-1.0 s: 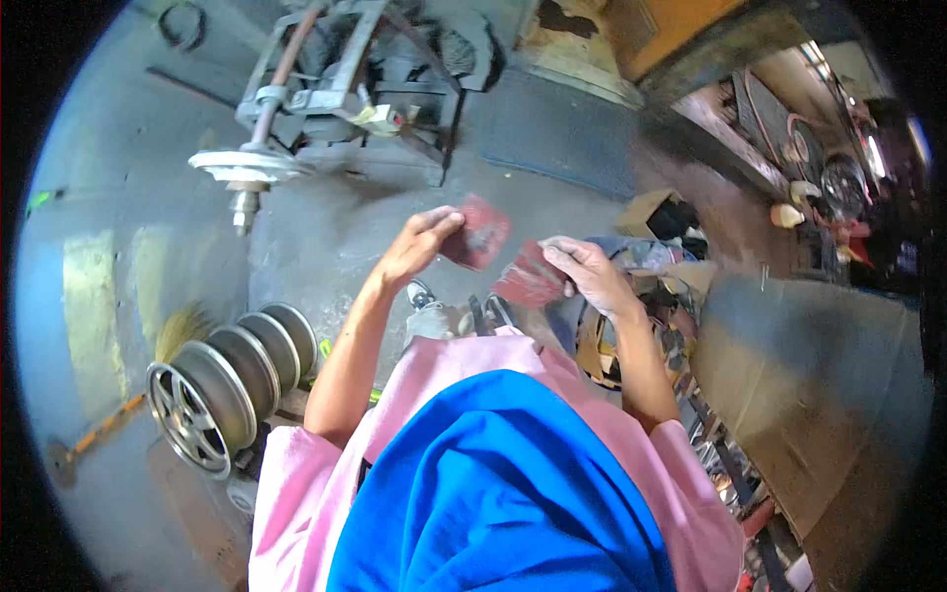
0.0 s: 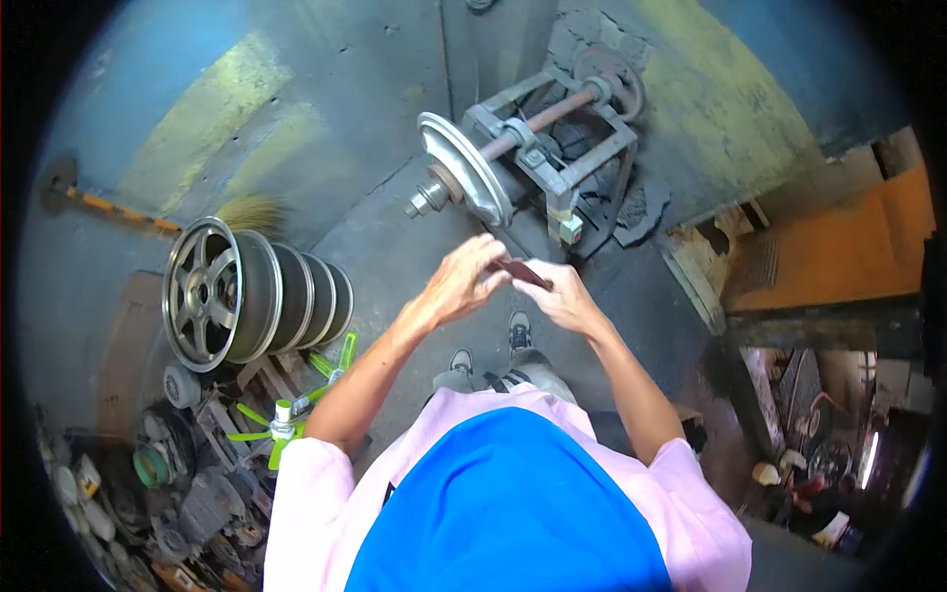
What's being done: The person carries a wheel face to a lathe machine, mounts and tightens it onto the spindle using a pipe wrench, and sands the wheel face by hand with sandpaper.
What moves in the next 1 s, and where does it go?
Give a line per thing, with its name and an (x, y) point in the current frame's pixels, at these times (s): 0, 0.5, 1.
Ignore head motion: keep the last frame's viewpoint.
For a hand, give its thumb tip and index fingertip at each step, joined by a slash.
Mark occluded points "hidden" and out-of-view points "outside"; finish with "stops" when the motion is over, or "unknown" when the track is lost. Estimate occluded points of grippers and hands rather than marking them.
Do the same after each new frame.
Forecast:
reddish sandpaper piece: (522, 272) (495, 160) (490, 154)
left hand: (502, 277)/(504, 261) (485, 188)/(486, 154) (486, 174)/(485, 153)
right hand: (522, 289)/(512, 274) (498, 178)/(489, 170) (494, 180)/(485, 166)

